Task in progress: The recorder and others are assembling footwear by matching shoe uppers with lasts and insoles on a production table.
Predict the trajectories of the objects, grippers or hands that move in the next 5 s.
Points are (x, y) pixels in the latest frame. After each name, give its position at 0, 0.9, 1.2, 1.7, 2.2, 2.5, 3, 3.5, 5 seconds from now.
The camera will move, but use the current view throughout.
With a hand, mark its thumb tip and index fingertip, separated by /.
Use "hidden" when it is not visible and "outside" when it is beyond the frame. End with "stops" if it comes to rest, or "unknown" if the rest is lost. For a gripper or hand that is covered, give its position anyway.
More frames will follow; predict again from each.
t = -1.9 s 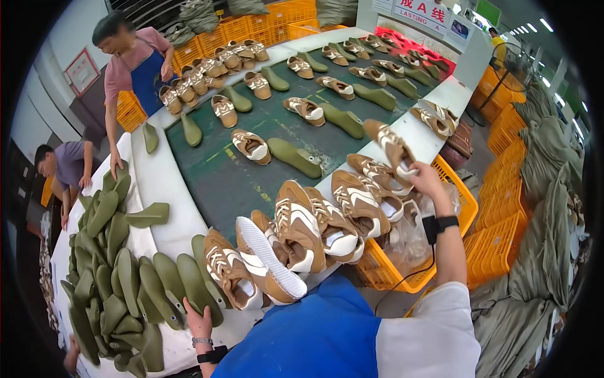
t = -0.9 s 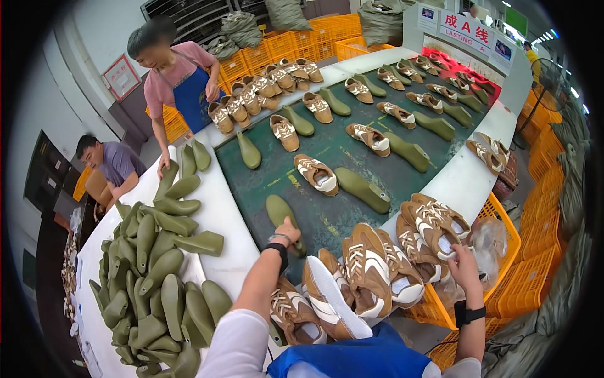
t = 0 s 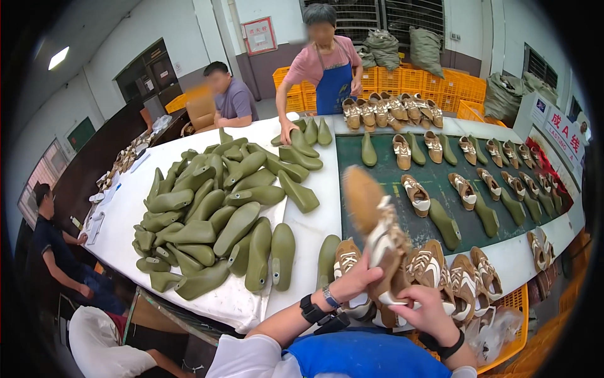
brown and white sneaker upper: (379, 241) (391, 252) (397, 249) (395, 215) (361, 185) (371, 186) stops
green shoe last: hidden (341, 193) (341, 193) (341, 193) (341, 193) (334, 202) (316, 228) (308, 238) (308, 238)
left hand: (381, 268)/(388, 240) (361, 268)/(368, 241) (351, 255)/(353, 243) (370, 255)/(366, 238) (355, 210)/(352, 200) (328, 213)/(326, 200) (322, 251)/(316, 233) (345, 285)/(334, 271) unknown
right hand: (392, 308)/(400, 298) (391, 270)/(394, 252) (393, 269)/(396, 252) (422, 258)/(428, 238) (465, 300)/(467, 293) (458, 293)/(461, 285) (437, 294)/(443, 279) (420, 282)/(424, 265) unknown

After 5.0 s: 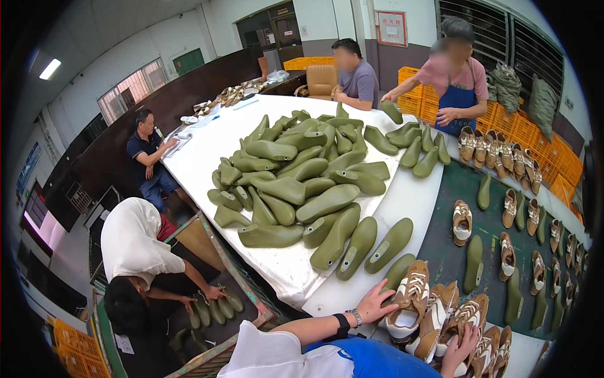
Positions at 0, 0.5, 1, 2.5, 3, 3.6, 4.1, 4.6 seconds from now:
green shoe last: (389, 245) (389, 245) (389, 245) (389, 245) (389, 245) (435, 231) (463, 253) (463, 253)

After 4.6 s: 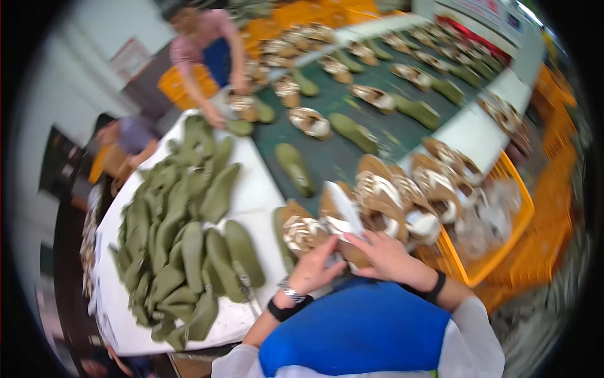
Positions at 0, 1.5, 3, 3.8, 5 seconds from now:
brown and white sneaker upper: (345, 222) (344, 190) (281, 141) stops
brown and white sneaker upper: (304, 232) (304, 232) (304, 232) (326, 242) (328, 236)
green shoe last: (282, 236) (282, 236) (282, 236) (300, 237) hidden
left hand: (342, 263)/(339, 235) (334, 242)/(321, 211) (275, 191)/(272, 182) (299, 237)/(292, 231) (268, 274)/(252, 257)
right hand: (360, 270)/(348, 233) (368, 214)/(371, 186) (380, 245)/(375, 229) (398, 207)/(407, 189) (352, 271)/(342, 249)

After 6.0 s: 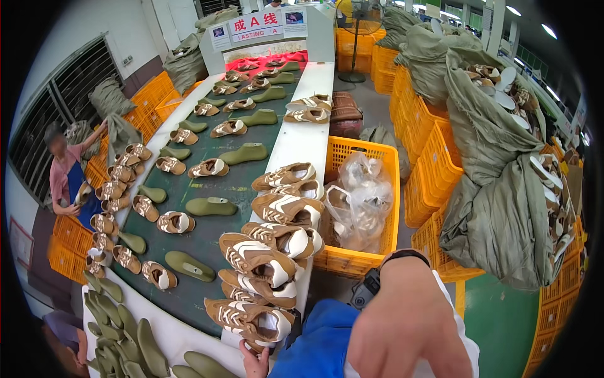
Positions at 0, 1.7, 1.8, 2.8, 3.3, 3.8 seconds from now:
green shoe last: (210, 367) (210, 367) (210, 367) (210, 367) (210, 367) (195, 365)
left hand: (267, 351)/(246, 342) (270, 359)/(238, 347) (270, 359)/(238, 348) outside/(237, 374) outside outside
right hand: (454, 375)/(414, 364) (341, 208)/(349, 192) (337, 213)/(344, 197) (341, 247)/(331, 233) outside (209, 373)/(204, 368)

